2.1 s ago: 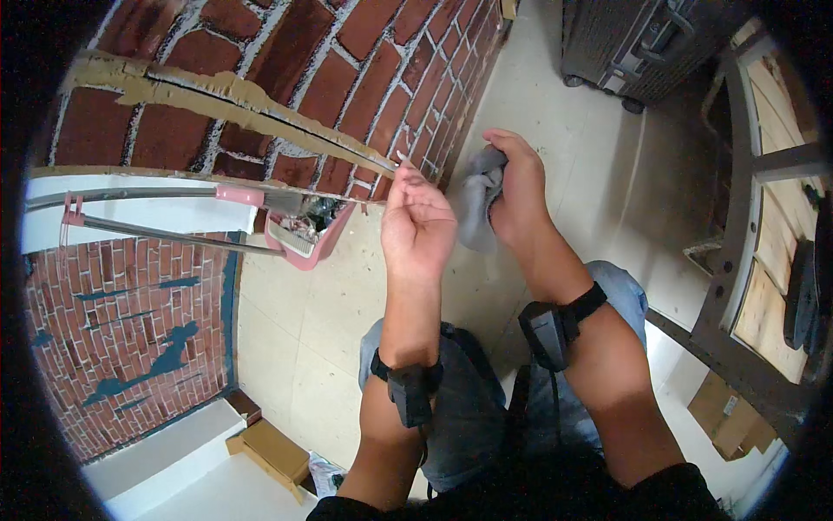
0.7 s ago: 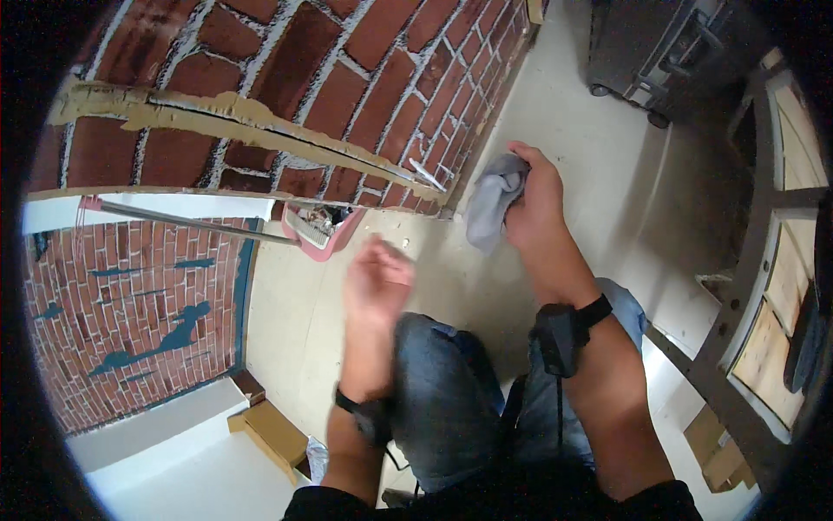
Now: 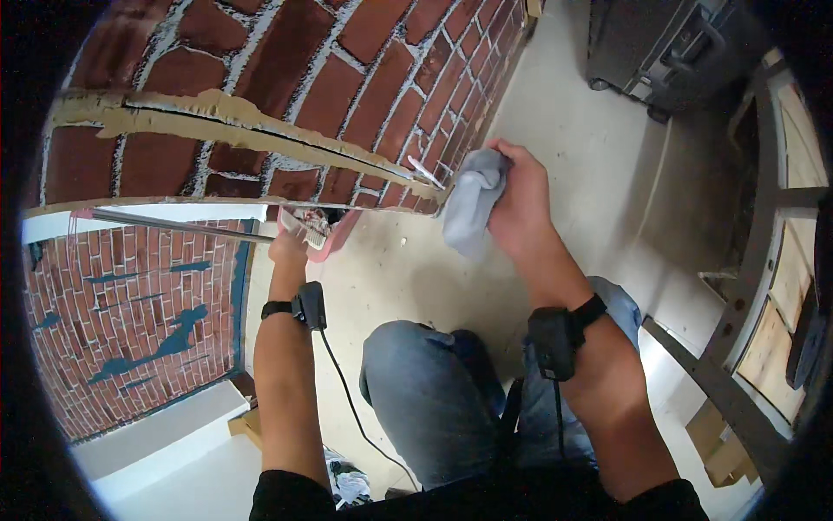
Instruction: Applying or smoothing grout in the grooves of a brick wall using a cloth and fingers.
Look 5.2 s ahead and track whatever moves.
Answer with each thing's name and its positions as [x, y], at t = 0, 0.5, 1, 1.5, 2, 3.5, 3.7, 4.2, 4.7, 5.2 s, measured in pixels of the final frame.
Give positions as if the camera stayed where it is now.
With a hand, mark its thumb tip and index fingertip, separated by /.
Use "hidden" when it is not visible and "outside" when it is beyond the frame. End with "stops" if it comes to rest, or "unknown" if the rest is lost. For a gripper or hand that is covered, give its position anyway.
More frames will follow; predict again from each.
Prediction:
grey cloth: [472, 202] [487, 234] [485, 174] [501, 175] [475, 232] [450, 243] [458, 242] [458, 242] [472, 245] [460, 251]
left hand: [285, 225]/[286, 217] [454, 206]/[481, 200] [441, 197]/[459, 194] [430, 190]/[438, 186] [441, 195]/[465, 187] [424, 229]/[444, 211] [429, 227]/[449, 210] [430, 229]/[447, 218] [444, 230]/[453, 209] [439, 234]/[450, 218]
right hand: [502, 142]/[491, 142] [454, 179]/[454, 183] [495, 161]/[496, 149] [504, 154]/[508, 145] [457, 200]/[450, 201] [442, 184]/[446, 180] [443, 179]/[445, 177] [475, 163]/[475, 166] [453, 182]/[456, 181] [442, 182]/[445, 181]

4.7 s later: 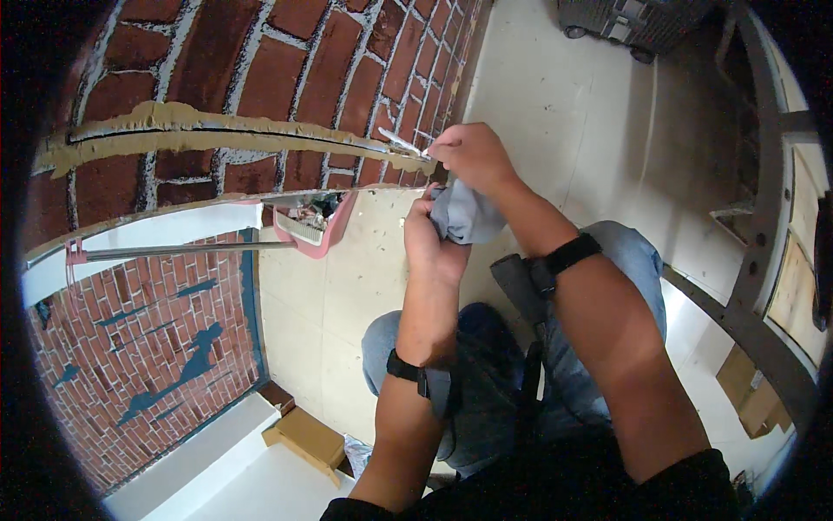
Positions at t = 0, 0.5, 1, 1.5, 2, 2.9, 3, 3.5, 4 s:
grey cloth: [466, 214] [454, 222] [448, 225] [460, 218] [467, 215] [478, 121] [480, 111] [419, 128] [494, 122]
left hand: [434, 202]/[439, 180] [428, 208]/[437, 189] [427, 212]/[437, 196] [426, 192]/[433, 180] [426, 182]/[437, 184] [275, 210]/[281, 218] [272, 213]/[281, 219] [369, 222]/[370, 220] [404, 227]/[402, 223]
right hand: [434, 151]/[438, 151] [423, 154]/[426, 152] [418, 156]/[423, 157] [437, 158]/[439, 160] [433, 179]/[433, 176] [486, 101]/[483, 90] [491, 96]/[490, 88] [414, 129]/[427, 106] [506, 110]/[505, 97]

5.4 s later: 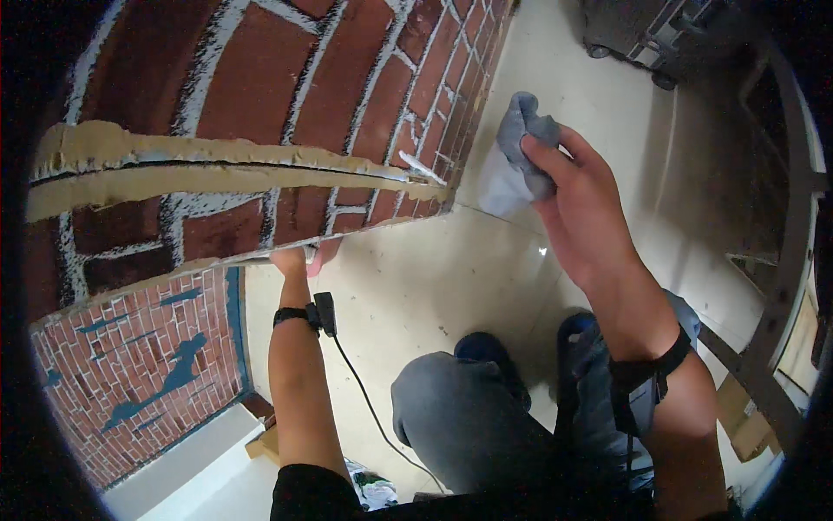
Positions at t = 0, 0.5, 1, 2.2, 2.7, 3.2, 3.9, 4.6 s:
grey cloth: [519, 154] [436, 145] [392, 169] [400, 158] [407, 152] [429, 146] [417, 149] [450, 151]
left hand: [291, 235]/[285, 227] [206, 309]/[184, 270] [358, 192]/[245, 214] [351, 185]/[278, 187] [348, 182]/[285, 187] [349, 183]/[281, 193] [354, 179]/[280, 191] [361, 175]/[278, 192]
right hand: [532, 137]/[525, 126] [428, 155]/[450, 120] [389, 186]/[405, 150] [399, 165]/[420, 132] [406, 163]/[425, 131] [423, 156]/[442, 129] [413, 163]/[433, 132] [476, 124]/[452, 98]

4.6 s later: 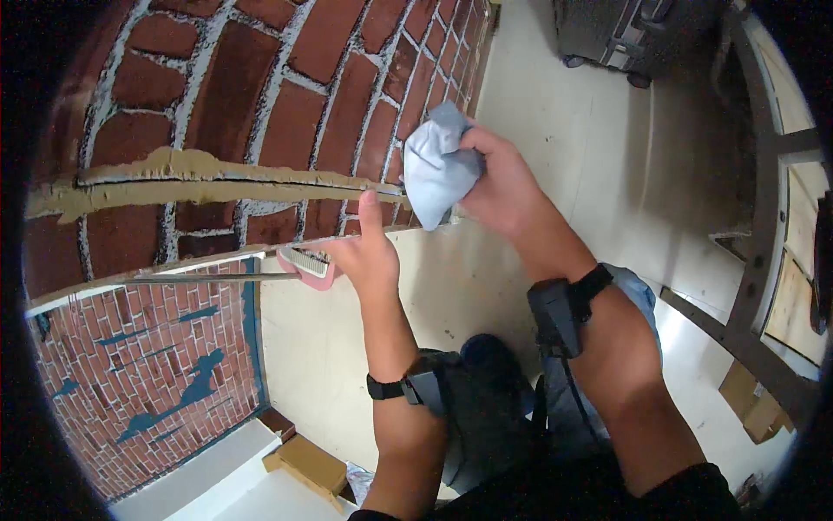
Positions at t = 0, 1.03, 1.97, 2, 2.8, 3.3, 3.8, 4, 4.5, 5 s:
grey cloth: [439, 165] [465, 158] [433, 252] [433, 249] [475, 255] [452, 253] [455, 255] [459, 252] [467, 255] [470, 248]
left hand: [367, 190]/[298, 207] [361, 191]/[299, 212] [357, 196]/[283, 228] [355, 196]/[282, 229] [464, 247]/[469, 225] [439, 250]/[445, 226] [439, 250]/[448, 223] [445, 247]/[454, 222] [450, 247]/[461, 225] [453, 241]/[463, 219]
right hand: [458, 142]/[438, 121] [470, 136]/[468, 121] [437, 212]/[435, 204] [438, 215]/[437, 206] [455, 193]/[453, 196] [439, 184]/[437, 188] [433, 189]/[431, 197] [431, 193]/[433, 202] [437, 191]/[442, 200] [440, 198]/[441, 204]

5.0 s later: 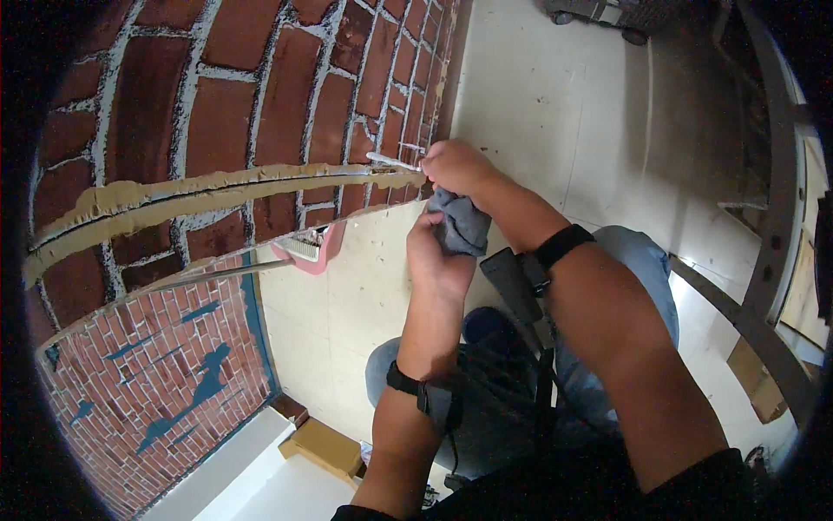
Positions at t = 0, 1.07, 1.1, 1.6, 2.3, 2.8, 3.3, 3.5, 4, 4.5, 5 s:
grey cloth: [459, 221] [460, 224] [460, 224] [462, 215] [480, 220] [427, 286] [357, 259] [309, 262] [404, 263] [420, 215] [454, 224]
small white scrap of strip: hidden [420, 168] [420, 168] [429, 159] [435, 182] [426, 228] hidden hidden hidden hidden hidden
left hand: [440, 216]/[450, 191] [438, 212]/[446, 185] [436, 211]/[445, 184] [425, 173]/[442, 161] [434, 191]/[450, 178] [406, 240]/[421, 237] [336, 235]/[349, 232] [293, 246]/[301, 244] [378, 231]/[400, 227] [407, 225]/[418, 214] [420, 207]/[428, 196]
right hand: [424, 170]/[427, 176] [421, 166]/[431, 172] [421, 166]/[431, 173] [434, 156]/[443, 159] [442, 181]/[455, 186] [430, 220]/[444, 230] [438, 225]/[451, 232] [433, 208]/[457, 219] [429, 276]/[412, 240] [429, 215]/[421, 202] [424, 182]/[428, 173]

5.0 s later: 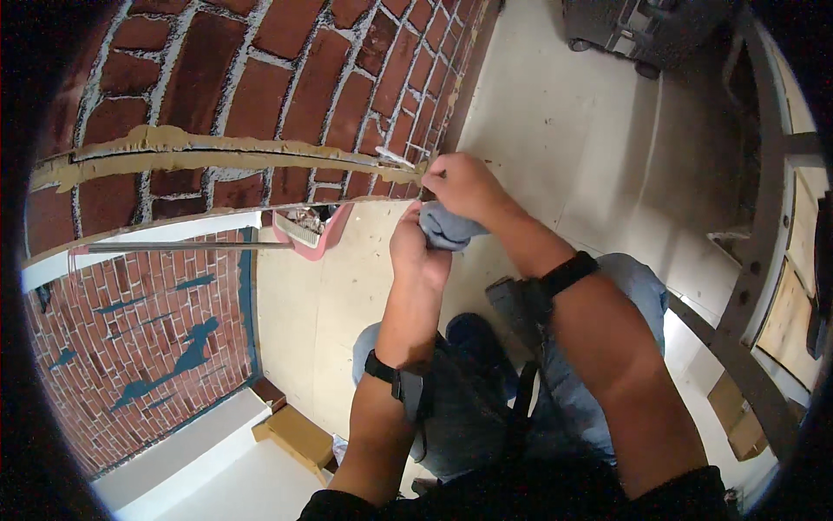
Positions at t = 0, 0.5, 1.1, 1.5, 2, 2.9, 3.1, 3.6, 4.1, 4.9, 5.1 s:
grey cloth: [448, 227] [434, 232] [431, 236] [435, 233] [433, 236] [434, 235] [435, 235] [433, 237] [440, 234] stops
left hand: [418, 207]/[426, 198] [402, 221]/[403, 204] [404, 223]/[406, 208] [403, 214]/[410, 208] [405, 220]/[408, 207] [405, 218]/[409, 206] [408, 217]/[411, 204] [408, 220]/[410, 208] [416, 220]/[415, 203] stops
right hand: [424, 184]/[429, 176] [416, 167]/[420, 172] [412, 168]/[415, 176] [417, 165]/[421, 170] [416, 170]/[418, 179] [419, 172]/[419, 178] [416, 169]/[417, 172] [414, 168]/[417, 173] [416, 169]/[418, 173] [425, 157]/[427, 166] [426, 160]/[427, 166]

